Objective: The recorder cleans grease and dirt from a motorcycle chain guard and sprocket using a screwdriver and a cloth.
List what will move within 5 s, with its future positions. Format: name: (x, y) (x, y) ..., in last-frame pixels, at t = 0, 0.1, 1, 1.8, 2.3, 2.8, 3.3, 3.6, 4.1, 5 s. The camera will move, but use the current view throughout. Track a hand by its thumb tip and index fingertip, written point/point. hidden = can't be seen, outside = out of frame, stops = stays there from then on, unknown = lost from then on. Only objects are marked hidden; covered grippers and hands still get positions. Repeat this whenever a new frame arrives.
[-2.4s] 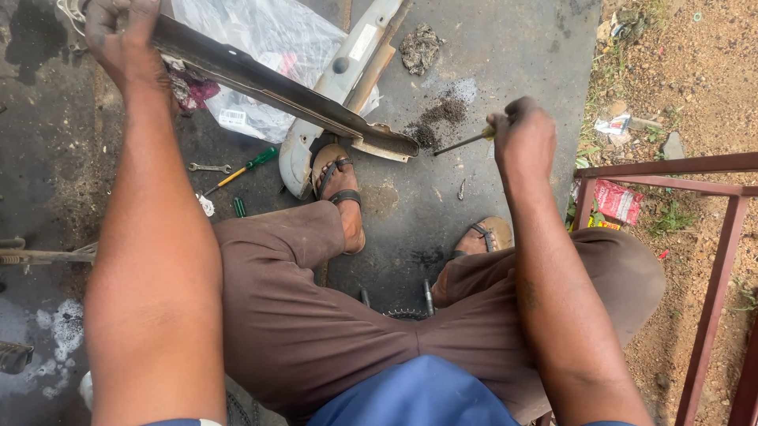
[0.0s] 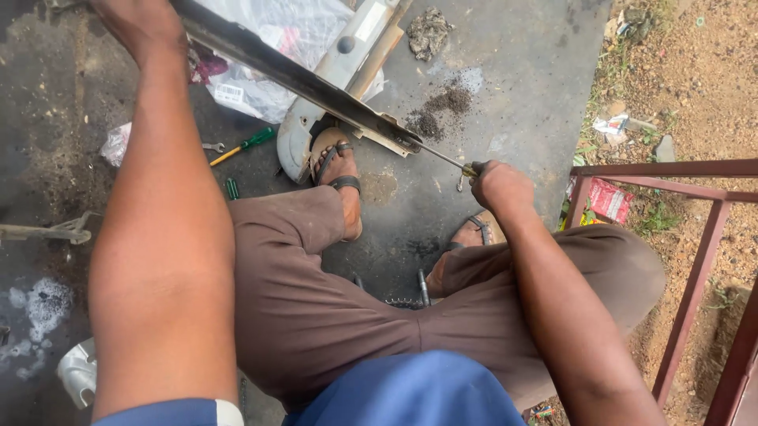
grey metal chain guard: hidden hidden (287, 84) (301, 84) (304, 86) (305, 86) (302, 81) (300, 82) (302, 83) (306, 90)
long screwdriver with yellowish handle: (456, 164) (465, 173) (434, 171) (405, 161) (418, 166) (420, 166) (414, 166) (421, 164) (421, 165) (399, 161)
magenta and white cloth: hidden hidden (201, 82) (215, 69) (221, 74) (219, 75) (218, 70) (214, 72) (217, 70) (233, 73)
right hand: (476, 181)/(492, 180) (485, 180)/(501, 178) (449, 187)/(451, 181) (417, 182)/(419, 182) (429, 185)/(429, 186) (429, 181)/(430, 186) (424, 186)/(423, 186) (431, 186)/(432, 177) (431, 186)/(432, 179) (416, 183)/(423, 171)

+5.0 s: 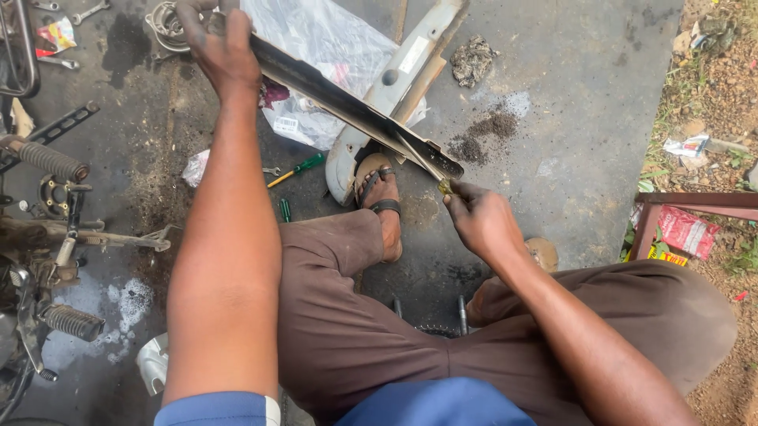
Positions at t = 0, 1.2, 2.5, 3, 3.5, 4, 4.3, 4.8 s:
grey metal chain guard: (341, 104) hidden (336, 95) stops
long screwdriver with yellowish handle: (432, 173) (501, 179) (457, 177) (449, 178) (458, 176) (481, 178) (499, 186) (504, 185)
magenta and white cloth: (274, 92) hidden (259, 93) (257, 90) (258, 88) (259, 91) stops
right hand: (449, 196)/(458, 182) (519, 195)/(546, 196) (477, 192)/(473, 190) (469, 193)/(468, 198) (475, 188)/(472, 185) (493, 188)/(493, 191) (515, 193)/(528, 202) (517, 194)/(531, 201)

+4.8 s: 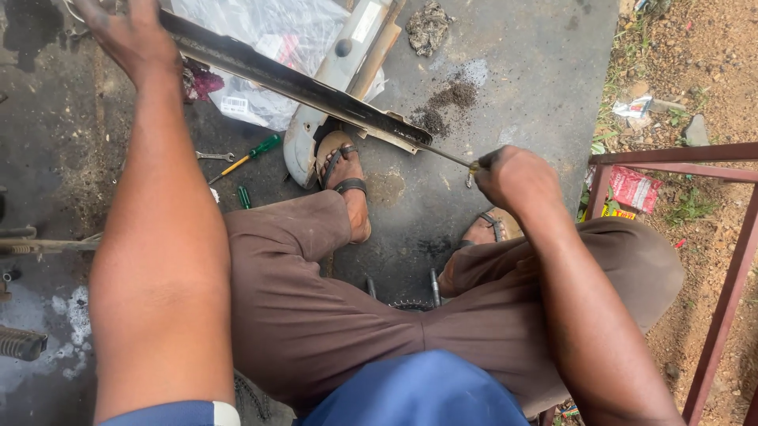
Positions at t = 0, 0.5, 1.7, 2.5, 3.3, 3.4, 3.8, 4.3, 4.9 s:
grey metal chain guard: (284, 79) (286, 78) (293, 75) hidden (507, 67) (499, 51) (447, 29) (419, 47) (410, 33)
long screwdriver with yellowish handle: (462, 162) (476, 157) (459, 176) (557, 100) (571, 112) (564, 115) (431, 171) (396, 190) (186, 181)
magenta and white cloth: (201, 82) (199, 79) (208, 69) hidden (373, 105) (360, 98) hidden hidden hidden
right hand: (475, 169)/(488, 176) (497, 166)/(506, 168) (481, 186)/(488, 197) (574, 133)/(586, 122) (576, 137)/(587, 127) (574, 134)/(583, 127) (455, 184)/(463, 160) (421, 196)/(419, 188) (357, 162)/(354, 148)

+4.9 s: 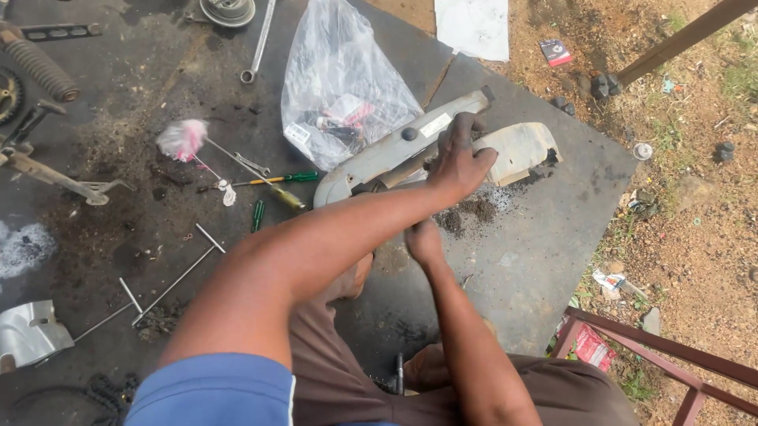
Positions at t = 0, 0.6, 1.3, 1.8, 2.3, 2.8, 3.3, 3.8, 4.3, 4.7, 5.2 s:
grey metal chain guard: (512, 150) (524, 152) (478, 135) (434, 124) (455, 114) (474, 120) (480, 129) (525, 142) (521, 150) (535, 153) (487, 133)
dirty grey-brown rag: (502, 147) (502, 147) (502, 147) (502, 147) (468, 179) (434, 103) (444, 131) (472, 139) (467, 159) (466, 155) (452, 128)
left hand: (490, 150)/(476, 127) (509, 158)/(506, 120) (548, 191)/(498, 57) (426, 81)/(388, 1) (446, 85)/(407, 9) (447, 57)/(431, 27) (466, 75)/(455, 25) (508, 120)/(521, 58) (517, 113)/(519, 58) (528, 128)/(542, 71) (485, 69)/(484, 26)
right hand: (403, 225)/(404, 212) (509, 167)/(547, 131) (473, 161)/(484, 152) (507, 152)/(512, 139) (467, 184)/(464, 167) (443, 142)/(461, 110) (453, 144)/(450, 131) (480, 147)/(469, 137) (473, 151)/(459, 152) (466, 159)/(463, 152) (438, 149)/(445, 127)

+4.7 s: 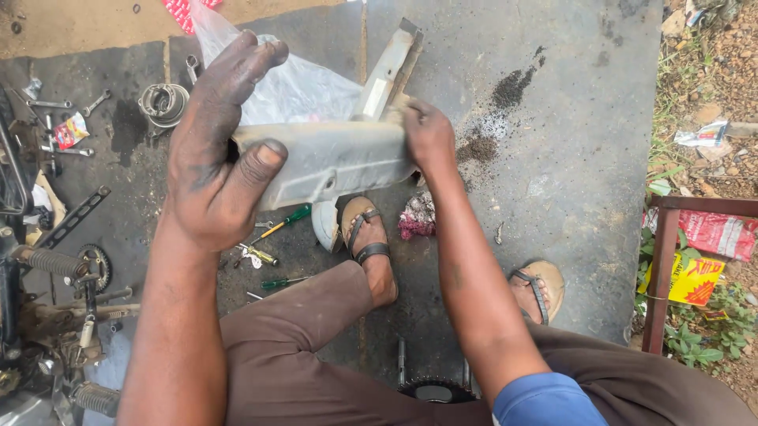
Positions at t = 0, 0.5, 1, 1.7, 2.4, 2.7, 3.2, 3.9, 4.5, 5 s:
grey metal chain guard: (332, 160) (306, 141) (312, 151) (293, 163) (270, 161) (271, 156) (274, 168) (290, 168) (289, 161) (285, 162)
dirty grey-brown rag: (402, 111) (352, 102) (428, 147) (327, 118) (398, 138) (445, 153) (404, 172) (304, 154) (416, 186) (415, 184)
left hand: (283, 148)/(262, 56) (215, 93)/(187, 38) (224, 122)/(197, 62) (233, 173)/(180, 75) (118, 125)/(160, 118) (107, 118)/(148, 112) (118, 109)/(157, 110) (143, 94)/(172, 85) (139, 89)/(171, 94) (133, 82)/(162, 96)
right hand: (401, 117)/(401, 106) (351, 134)/(346, 105) (435, 144)/(439, 135) (331, 127)/(328, 123) (399, 146)/(397, 135) (443, 157)/(439, 146) (406, 178)/(404, 174) (316, 159)/(315, 142) (424, 194)/(411, 185) (439, 183)/(431, 177)

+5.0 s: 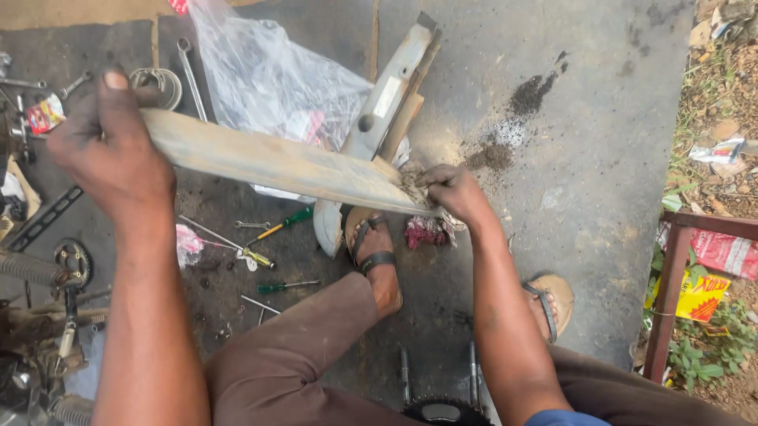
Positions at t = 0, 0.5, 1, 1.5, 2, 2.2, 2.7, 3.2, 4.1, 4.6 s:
grey metal chain guard: (284, 166) (292, 151) (277, 152) (296, 159) (278, 163) (283, 167) (268, 159) (278, 156) (278, 137) (277, 132)
dirty grey-brown rag: (416, 182) (428, 137) (405, 161) (404, 155) (432, 170) (456, 164) (435, 172) (436, 154) (455, 166) (477, 128)
left hand: (112, 76)/(146, 91) (116, 76)/(156, 83) (111, 74)/(148, 81) (140, 62)/(170, 78) (99, 103)/(135, 112) (95, 106)/(138, 111) (72, 88)/(125, 111) (112, 95)/(103, 137) (170, 117)/(149, 97) (242, 111)/(175, 78)
right hand: (442, 182)/(433, 176) (442, 160)/(432, 147) (422, 186)/(413, 175) (435, 164)/(424, 152) (445, 184)/(438, 180) (457, 188)/(451, 173) (442, 176)/(431, 168) (449, 154)/(454, 136) (456, 163)/(457, 153) (479, 135)/(484, 122)

